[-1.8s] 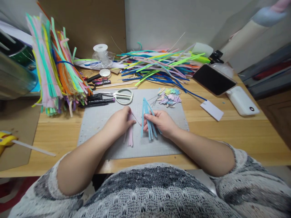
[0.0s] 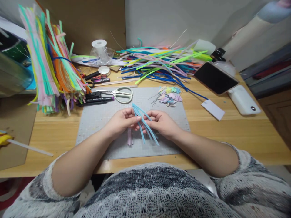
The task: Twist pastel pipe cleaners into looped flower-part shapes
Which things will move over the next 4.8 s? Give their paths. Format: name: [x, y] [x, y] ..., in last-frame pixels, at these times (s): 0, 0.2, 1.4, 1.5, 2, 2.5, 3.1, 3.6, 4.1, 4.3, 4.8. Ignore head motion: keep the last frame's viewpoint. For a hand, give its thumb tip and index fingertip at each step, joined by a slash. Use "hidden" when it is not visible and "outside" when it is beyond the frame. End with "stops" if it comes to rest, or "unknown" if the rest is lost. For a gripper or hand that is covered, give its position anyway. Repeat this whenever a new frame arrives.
light blue pipe cleaner bunch: [143, 123] [143, 123] [143, 121] [143, 121] [143, 123] [142, 125] [147, 131] [147, 132] [147, 133] stops
left hand: [143, 119]/[143, 117] [143, 119]/[143, 118] [141, 115]/[139, 114] [138, 112]/[137, 111] [136, 109]/[134, 112] [139, 112]/[137, 115] [144, 117]/[141, 120] [144, 118]/[144, 118] [144, 118]/[141, 119] stops
right hand: [142, 122]/[144, 120] [142, 122]/[144, 121] [141, 122]/[143, 124] [141, 123]/[142, 125] [141, 124]/[144, 126] [140, 126]/[144, 128] [142, 121]/[146, 122] [143, 123]/[142, 123] stops

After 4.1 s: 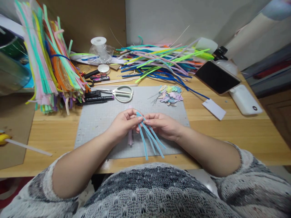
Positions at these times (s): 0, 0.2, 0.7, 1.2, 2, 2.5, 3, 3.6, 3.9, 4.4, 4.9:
light blue pipe cleaner bunch: [147, 133] [147, 133] [145, 134] [145, 134] [146, 137] [146, 136] [141, 127] [142, 126] [142, 126] [143, 128] [145, 130]
left hand: [145, 118]/[142, 118] [145, 120]/[140, 120] [144, 119]/[140, 119] [145, 120]/[142, 119] [146, 120]/[143, 119] [145, 120]/[143, 119] [141, 115]/[139, 112] [146, 118]/[142, 121] [146, 119]/[144, 121] [146, 120]/[145, 122] [148, 122]/[147, 122]
right hand: [144, 123]/[143, 125] [144, 124]/[143, 124] [144, 125]/[144, 123] [144, 124]/[142, 125] [146, 127]/[146, 126] [145, 126]/[145, 124] [141, 129]/[139, 125] [144, 118]/[143, 123] [144, 119]/[146, 125] [144, 121]/[145, 127] [145, 121]/[149, 128]

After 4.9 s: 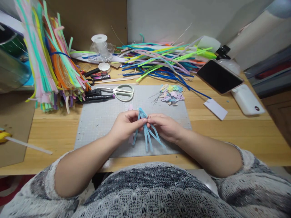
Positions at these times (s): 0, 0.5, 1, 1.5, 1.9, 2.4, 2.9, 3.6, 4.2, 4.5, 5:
light blue pipe cleaner bunch: [146, 129] [146, 129] [146, 132] [145, 134] [143, 133] [146, 133] [147, 135] [143, 128] [143, 126] [146, 125] [147, 128]
left hand: [149, 121]/[148, 121] [150, 121]/[147, 122] [149, 124]/[145, 126] [146, 116]/[144, 117] [145, 116]/[142, 116] [145, 115]/[141, 115] [146, 117]/[142, 117] [145, 116]/[144, 114] [147, 119]/[143, 119] [147, 118]/[147, 118] [148, 121]/[146, 121]
right hand: [146, 120]/[149, 127] [147, 120]/[150, 128] [146, 120]/[148, 120] [144, 122]/[145, 122] [146, 120]/[147, 122] [146, 122]/[145, 119] [147, 123]/[146, 120] [144, 119]/[146, 122] [144, 119]/[146, 122] [148, 117]/[150, 120] [147, 119]/[148, 124]

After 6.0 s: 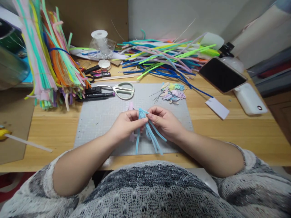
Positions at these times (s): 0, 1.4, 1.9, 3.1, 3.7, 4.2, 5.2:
left hand: [150, 120]/[147, 121] [148, 119]/[145, 122] [149, 122]/[145, 125] [146, 115]/[143, 118] [146, 116]/[145, 120] [145, 114]/[144, 118] [146, 117]/[144, 120]
right hand: [147, 115]/[148, 116] [146, 120]/[144, 125] [146, 122]/[146, 127] [147, 121]/[146, 121] [148, 127]/[145, 124] [146, 122]/[147, 124] [148, 120]/[148, 122]

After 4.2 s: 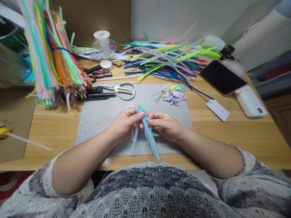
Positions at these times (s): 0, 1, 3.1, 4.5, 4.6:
light blue pipe cleaner bunch: [146, 128] [146, 127] [142, 123] stops
left hand: [147, 115]/[145, 118] [147, 117]/[145, 120] [142, 112]/[139, 115] stops

